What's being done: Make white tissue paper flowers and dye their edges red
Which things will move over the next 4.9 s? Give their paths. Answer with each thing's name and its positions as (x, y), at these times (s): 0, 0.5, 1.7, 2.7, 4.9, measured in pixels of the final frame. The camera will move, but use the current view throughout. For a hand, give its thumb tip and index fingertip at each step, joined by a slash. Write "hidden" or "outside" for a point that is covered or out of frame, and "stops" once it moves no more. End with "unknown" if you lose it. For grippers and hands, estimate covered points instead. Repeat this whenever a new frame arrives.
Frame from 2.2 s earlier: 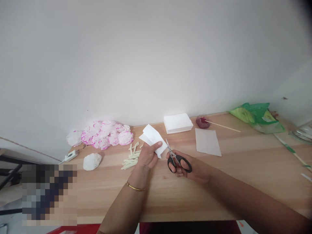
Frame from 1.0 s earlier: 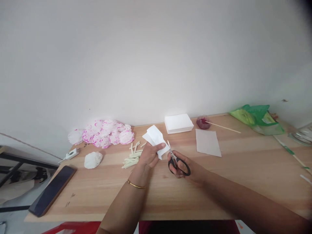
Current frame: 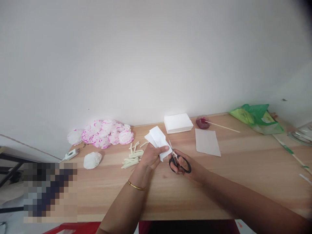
left hand: (171, 148)/(168, 144) (166, 143)/(164, 141) (170, 147)/(167, 143) stops

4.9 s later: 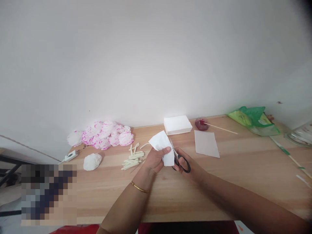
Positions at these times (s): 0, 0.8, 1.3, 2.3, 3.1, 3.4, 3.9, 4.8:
white tissue paper sheet: (163, 146) (162, 146) (164, 147) (164, 147) (166, 148) (166, 148) (166, 151) (166, 151)
left hand: (172, 148)/(170, 147) (168, 144)/(165, 147) (171, 147)/(173, 151) (172, 147)/(171, 148) (173, 150)/(175, 152) (169, 144)/(170, 148) (172, 146)/(173, 152) (173, 147)/(174, 152)
right hand: (180, 158)/(174, 159) (172, 160)/(174, 158) (180, 158)/(171, 157) (179, 159)/(173, 158) (181, 156)/(171, 156) stops

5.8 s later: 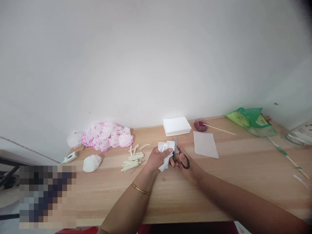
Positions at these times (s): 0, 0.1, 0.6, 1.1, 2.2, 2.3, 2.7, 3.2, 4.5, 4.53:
black-handled scissors: (178, 156) (177, 156) (177, 156) (177, 154) (236, 157) (239, 156) (242, 160) (244, 158) stops
left hand: (174, 149)/(174, 158) (174, 149)/(174, 157) (173, 149)/(172, 154) (172, 149)/(171, 152) (166, 146)/(167, 143) (168, 147)/(168, 143) (170, 148)/(168, 143) (171, 149)/(171, 144) (166, 144)/(165, 145) (167, 145)/(165, 144)
right hand: (181, 153)/(173, 153) (181, 152)/(173, 153) (180, 155)/(173, 153) (178, 154)/(174, 153) (237, 160)/(242, 159) (241, 162)/(248, 159) (232, 156)/(241, 157) (174, 143)/(173, 144) (180, 141)/(178, 142) (180, 141)/(178, 143)

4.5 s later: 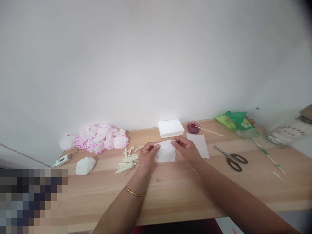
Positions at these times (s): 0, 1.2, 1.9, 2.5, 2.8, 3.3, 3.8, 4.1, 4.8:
white tissue paper sheet: (165, 151) (166, 152) (166, 158) (166, 167) (166, 167) (166, 169) stops
left hand: (160, 146)/(159, 145) (155, 140)/(156, 140) (159, 144)/(157, 146) (159, 185)/(162, 186) (165, 192)/(162, 178) (173, 187)/(172, 180) stops
right hand: (173, 142)/(172, 144) (175, 142)/(165, 142) (174, 145)/(173, 145) (180, 179)/(178, 181) (178, 180)/(177, 181) (175, 155)/(176, 158) (169, 154)/(172, 156) (170, 154)/(173, 157) (171, 155)/(172, 156)

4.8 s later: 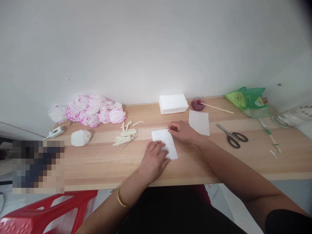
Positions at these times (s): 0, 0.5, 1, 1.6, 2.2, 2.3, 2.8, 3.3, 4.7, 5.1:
white tissue paper sheet: (165, 144) (165, 144) (166, 145) (170, 147) (169, 146) (169, 146) (170, 145) (171, 146) (167, 140) (165, 141)
left hand: (169, 159)/(170, 154) (169, 159)/(170, 153) (171, 161)/(170, 154) (170, 155)/(170, 144) (164, 132)/(166, 132) (164, 132)/(164, 132) (167, 132)/(168, 132) (166, 132)/(167, 133) (157, 135)/(156, 135) (153, 135)/(148, 133)

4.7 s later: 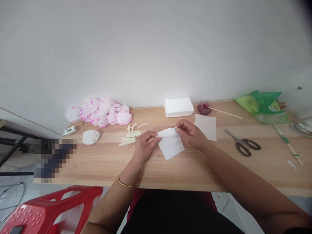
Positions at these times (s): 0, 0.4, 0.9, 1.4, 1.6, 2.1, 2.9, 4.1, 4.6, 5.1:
white tissue paper sheet: (170, 143) (168, 143) (167, 146) (168, 144) (169, 144) (169, 150) (170, 149) (172, 170) stops
left hand: (160, 138)/(159, 137) (157, 137)/(152, 135) (156, 139)/(154, 133) (159, 140)/(156, 131) (164, 144)/(162, 144) (160, 148)/(164, 143) (184, 184)/(174, 146) (164, 193)/(167, 187) (163, 191)/(166, 189) (162, 186)/(163, 188)
right hand: (177, 129)/(177, 131) (176, 131)/(178, 132) (172, 139)/(169, 131) (173, 138)/(172, 139) (175, 135)/(173, 135) (172, 137)/(172, 139) (174, 135)/(171, 133) (185, 194)/(180, 190) (184, 191)/(183, 190) (185, 186)/(187, 188)

